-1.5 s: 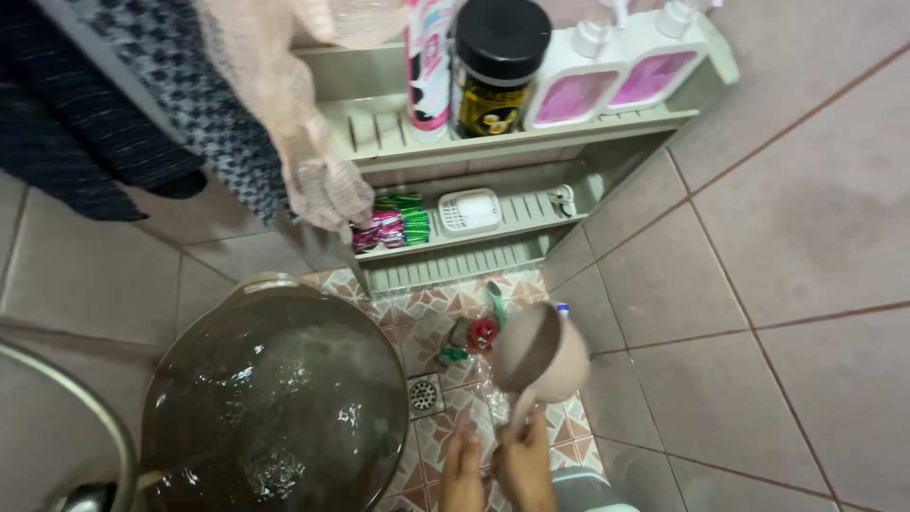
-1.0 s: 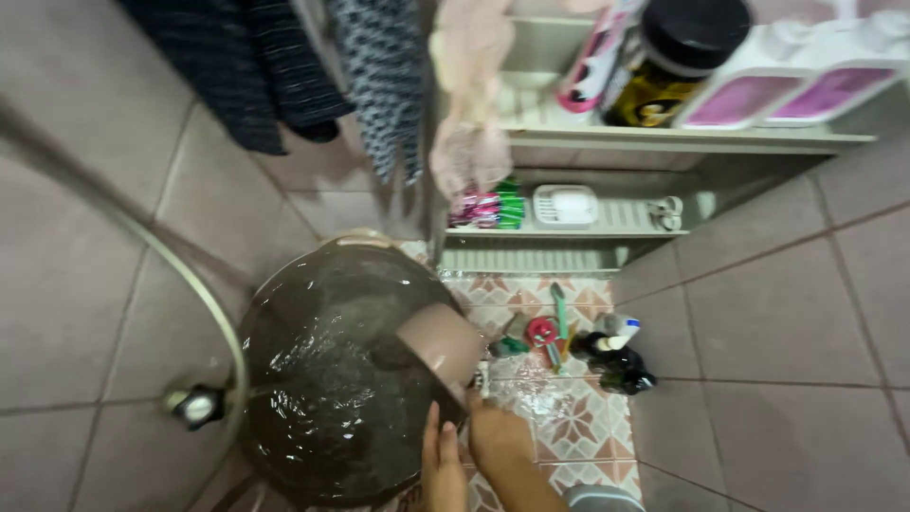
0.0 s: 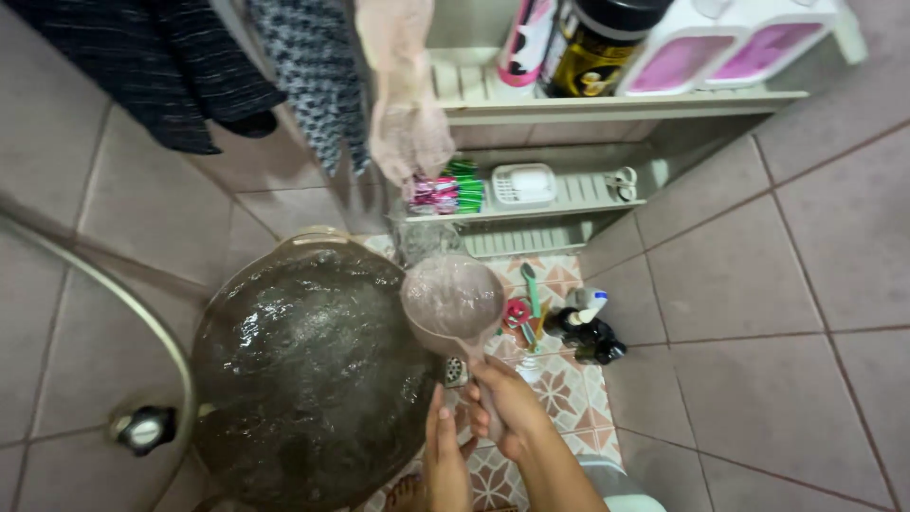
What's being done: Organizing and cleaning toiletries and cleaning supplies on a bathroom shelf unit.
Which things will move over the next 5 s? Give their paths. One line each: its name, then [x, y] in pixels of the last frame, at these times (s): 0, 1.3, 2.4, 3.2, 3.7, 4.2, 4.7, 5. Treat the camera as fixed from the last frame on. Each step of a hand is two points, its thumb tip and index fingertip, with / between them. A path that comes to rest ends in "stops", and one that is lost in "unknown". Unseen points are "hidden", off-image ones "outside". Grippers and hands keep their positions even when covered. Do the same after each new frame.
pink plastic water dipper: [454, 302] [617, 322] [387, 366] [416, 337] stops
spray bottle with green trigger: [485, 323] [485, 323] [485, 323] [485, 323] [480, 314] [568, 338] [576, 352] [582, 363]
dark bottle with cream pump: [566, 324] [566, 324] [566, 324] [566, 324] [566, 324] [566, 324] [551, 299] [550, 308]
left hand: [442, 413]/[441, 392] [497, 393]/[493, 380] [473, 474]/[473, 458] [501, 319]/[495, 300] [472, 321]/[474, 312] [576, 340]/[563, 333] [556, 311]/[553, 296] [552, 320]/[550, 312]
right hand: [474, 366]/[471, 368] [586, 362]/[596, 353] [453, 405]/[453, 377] [547, 390]/[548, 383] [525, 349]/[526, 339] [552, 339]/[563, 331] [576, 344]/[580, 342] [575, 358]/[584, 355]

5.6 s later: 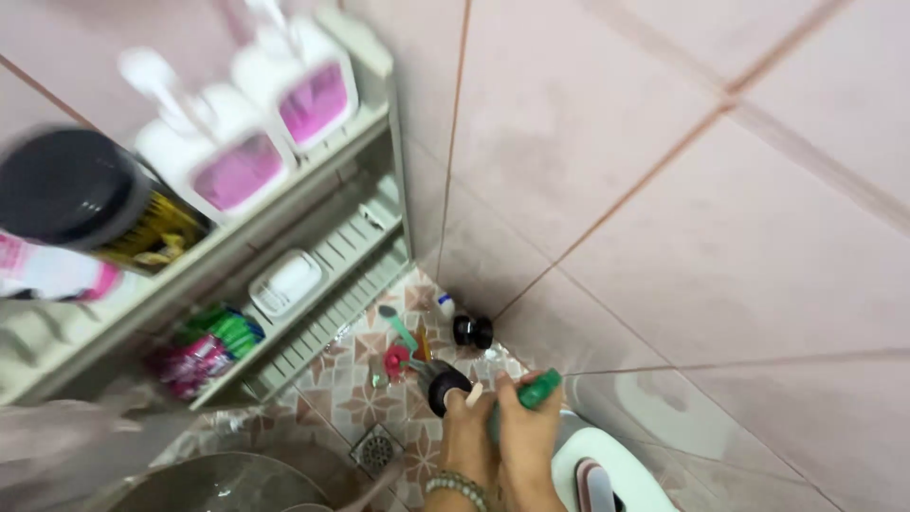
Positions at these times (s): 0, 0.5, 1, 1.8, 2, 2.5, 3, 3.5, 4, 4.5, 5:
spray bottle with green trigger: [520, 404] outside outside outside outside outside outside outside outside outside outside
dark bottle with cream pump: [448, 388] outside outside outside outside outside outside outside outside outside outside
left hand: [496, 406]/[488, 389] outside/[539, 506] outside outside outside outside outside outside outside outside outside
right hand: [504, 376]/[525, 379] outside outside outside outside outside outside outside outside outside outside

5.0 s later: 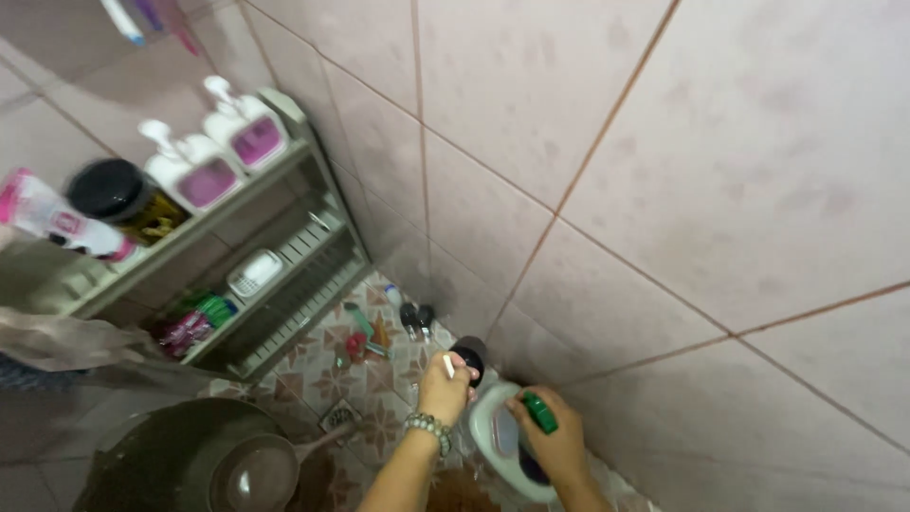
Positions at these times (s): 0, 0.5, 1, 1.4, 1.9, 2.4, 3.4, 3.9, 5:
pink plastic water dipper: [256, 475] [256, 475] [256, 475] [256, 475] [256, 475] [256, 475] [256, 475] [248, 482] [239, 409]
spray bottle with green trigger: [536, 434] [560, 445] [552, 432] [546, 405] stops
dark bottle with cream pump: [466, 360] [470, 392] [464, 401] [451, 404] [426, 411] [356, 446] [326, 481] [332, 483] [344, 464]
pink scrub brush with black bristles: [503, 434] [503, 434] [503, 434] [503, 434] [525, 424] [430, 436] [422, 430] [426, 439] [414, 442]
left hand: [465, 371]/[461, 365] [474, 406]/[474, 402] [466, 422]/[464, 415] [454, 426]/[452, 418] [431, 430]/[429, 429] [395, 429]/[387, 433] [357, 463]/[345, 463] [354, 468]/[348, 467] [363, 462]/[357, 460]
right hand: [511, 407]/[523, 405] [563, 426]/[581, 417] [555, 433]/[577, 422] [541, 412]/[572, 404] [497, 412]/[522, 396] [409, 424]/[399, 426] [366, 461]/[367, 467] [305, 456]/[297, 436] [345, 394]/[336, 384]

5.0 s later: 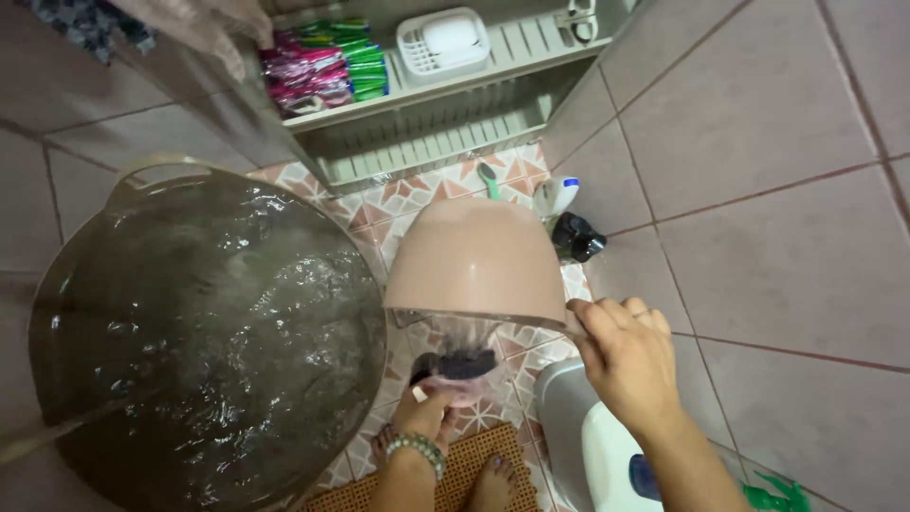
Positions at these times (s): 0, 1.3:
pink plastic water dipper: [473, 267] [267, 237]
dark bottle with cream pump: [425, 374] [613, 373]
pink scrub brush with black bristles: [464, 373] [659, 357]
left hand: [453, 389]/[443, 379] [652, 420]/[626, 359]
right hand: [572, 335]/[568, 311] [739, 362]/[691, 340]

